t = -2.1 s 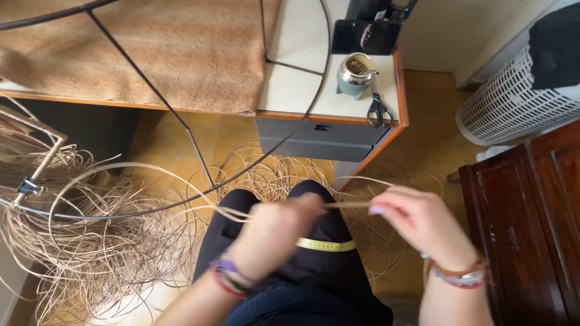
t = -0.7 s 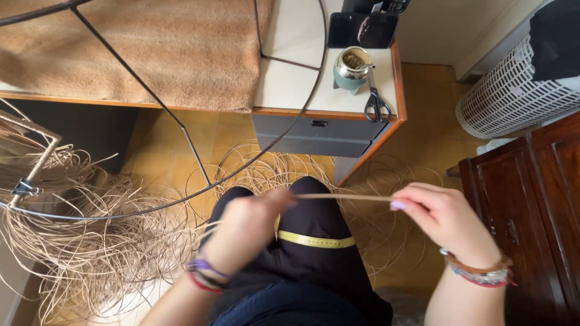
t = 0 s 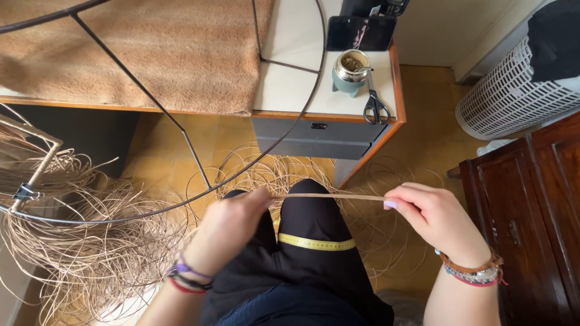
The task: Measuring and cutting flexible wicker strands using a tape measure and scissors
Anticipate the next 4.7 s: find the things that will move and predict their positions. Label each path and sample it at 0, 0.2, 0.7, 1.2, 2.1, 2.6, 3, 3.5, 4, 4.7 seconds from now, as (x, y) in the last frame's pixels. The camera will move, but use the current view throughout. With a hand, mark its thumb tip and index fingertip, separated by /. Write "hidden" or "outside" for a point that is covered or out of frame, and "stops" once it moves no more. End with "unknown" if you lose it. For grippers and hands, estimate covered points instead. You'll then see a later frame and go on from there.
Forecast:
black-handled scissors: (374, 102) (374, 102) (374, 102) (374, 102) (340, 129) (338, 271) (329, 258) (313, 273) (300, 278) (279, 281)
bunch of long tan wicker strands: (328, 196) (322, 200) (331, 209) (347, 193) (306, 188) (301, 201) (314, 230) (307, 243) (273, 204) (298, 200)
left hand: (267, 206)/(264, 204) (283, 219)/(270, 219) (293, 219)/(286, 219) (337, 203)/(341, 200) (298, 196)/(302, 199) (293, 209)/(296, 221) (305, 237)/(306, 249) (303, 247)/(299, 269) (269, 209)/(275, 227) (297, 209)/(302, 221)
right hand: (393, 201)/(388, 208) (367, 204)/(362, 206) (369, 209)/(368, 210) (362, 190)/(353, 193) (344, 153)/(355, 140) (339, 296)/(337, 281) (331, 269)/(324, 254) (327, 280)/(317, 261) (329, 300)/(311, 261) (310, 221)/(305, 214)

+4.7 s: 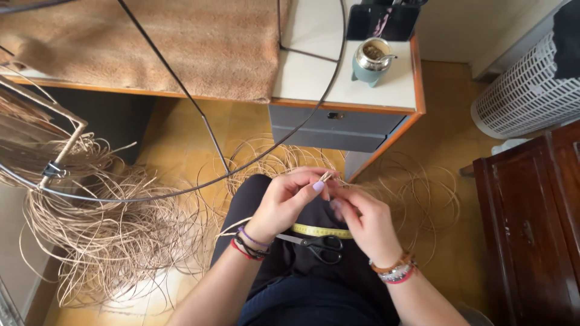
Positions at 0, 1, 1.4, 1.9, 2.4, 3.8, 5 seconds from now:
bunch of long tan wicker strands: (324, 178) (338, 180) (334, 174) (328, 157) (361, 178) (350, 174) (381, 202)
left hand: (324, 185)/(330, 197) (346, 188)/(346, 188) (310, 166)/(311, 170) (243, 140)/(248, 134) (363, 191)/(356, 193) (257, 175)/(243, 182) (388, 213)/(382, 191)
right hand: (334, 200)/(329, 193) (346, 191)/(338, 195) (375, 185)/(368, 178) (430, 175)/(427, 169) (374, 186)/(368, 182) (457, 188)/(454, 179) (387, 206)/(388, 202)

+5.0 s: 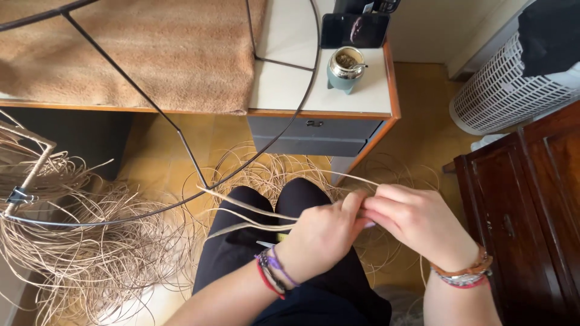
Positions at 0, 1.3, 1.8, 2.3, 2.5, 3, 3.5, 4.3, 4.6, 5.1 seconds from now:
bunch of long tan wicker strands: (361, 210) (336, 182) (354, 180) (366, 189) (354, 182) (363, 195) (367, 204) (378, 218) (357, 182) (374, 206)
left hand: (369, 221)/(362, 199) (295, 198)/(285, 149) (261, 179)/(250, 186) (314, 201)/(321, 198) (258, 183)/(245, 190) (325, 203)/(326, 201) (367, 230)/(365, 176) (382, 231)/(362, 227) (266, 176)/(257, 182) (344, 213)/(350, 210)
right hand: (367, 213)/(368, 210) (407, 199)/(407, 190) (458, 198)/(454, 189) (420, 207)/(416, 191) (457, 203)/(452, 192) (399, 210)/(394, 195) (375, 213)/(377, 206) (391, 222)/(388, 217) (460, 210)/(455, 200) (404, 218)/(401, 206)

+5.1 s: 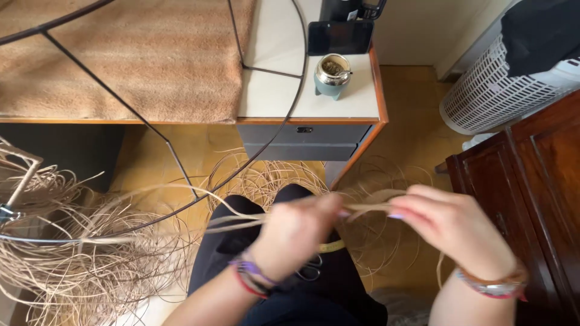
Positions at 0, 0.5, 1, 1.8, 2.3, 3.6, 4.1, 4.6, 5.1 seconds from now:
bunch of long tan wicker strands: (364, 207) (361, 209) (346, 177) (353, 178) (354, 189) (362, 212) (345, 195) (344, 182) (351, 214)
left hand: (335, 215)/(341, 212) (355, 230)/(351, 178) (240, 173)/(229, 182) (268, 181)/(267, 182) (279, 188)/(284, 188) (351, 220)/(345, 219) (313, 202)/(307, 161) (282, 183)/(271, 189) (344, 222)/(331, 219)
right hand: (394, 218)/(392, 207) (378, 215)/(377, 207) (456, 207)/(450, 196) (439, 205)/(438, 195) (436, 214)/(430, 199) (377, 219)/(374, 211) (389, 210)/(390, 204) (414, 202)/(413, 195) (362, 219)/(364, 215)

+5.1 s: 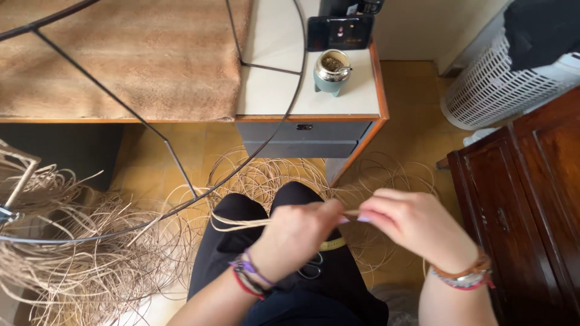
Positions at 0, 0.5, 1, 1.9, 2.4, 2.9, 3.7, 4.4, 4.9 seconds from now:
black-handled scissors: (308, 265) (308, 265) (308, 265) (290, 257) (327, 254) (342, 224) (345, 220) (292, 242) (281, 253)
bunch of long tan wicker strands: (351, 214) (344, 192) (332, 207) (306, 181) (288, 175) (322, 208) (330, 212) (287, 178) (307, 187)
left hand: (344, 222)/(330, 219) (310, 204)/(299, 210) (308, 209)/(300, 227) (299, 186)/(303, 205) (280, 176)/(288, 200) (313, 213)/(309, 235) (325, 218)/(315, 239) (282, 184)/(288, 201) (301, 195)/(307, 215)
right hand: (362, 219)/(364, 214) (400, 181)/(379, 182) (363, 203)/(350, 199) (309, 273)/(301, 256) (339, 260)/(327, 247) (341, 254)/(329, 226) (346, 246)/(339, 235) (306, 259)/(301, 234) (305, 212)/(310, 203)

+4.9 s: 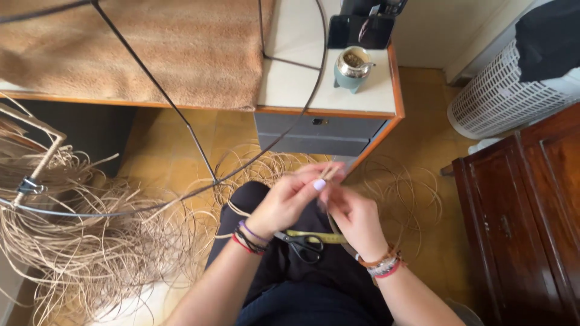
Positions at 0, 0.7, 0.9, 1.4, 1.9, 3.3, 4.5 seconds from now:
bunch of long tan wicker strands: (327, 175) (347, 163) (355, 163) (354, 163) (350, 159) (353, 175) (384, 200)
left hand: (324, 180)/(328, 200) (348, 172)/(365, 174) (355, 173)/(369, 172) (363, 166)/(365, 168) (330, 147)/(338, 146) (267, 178)/(273, 173) (369, 211)/(369, 206)
right hand: (322, 201)/(327, 192) (355, 192)/(343, 194) (355, 190)/(348, 171) (359, 181)/(358, 177) (369, 173)/(364, 169) (431, 180)/(441, 188) (398, 208)/(407, 206)

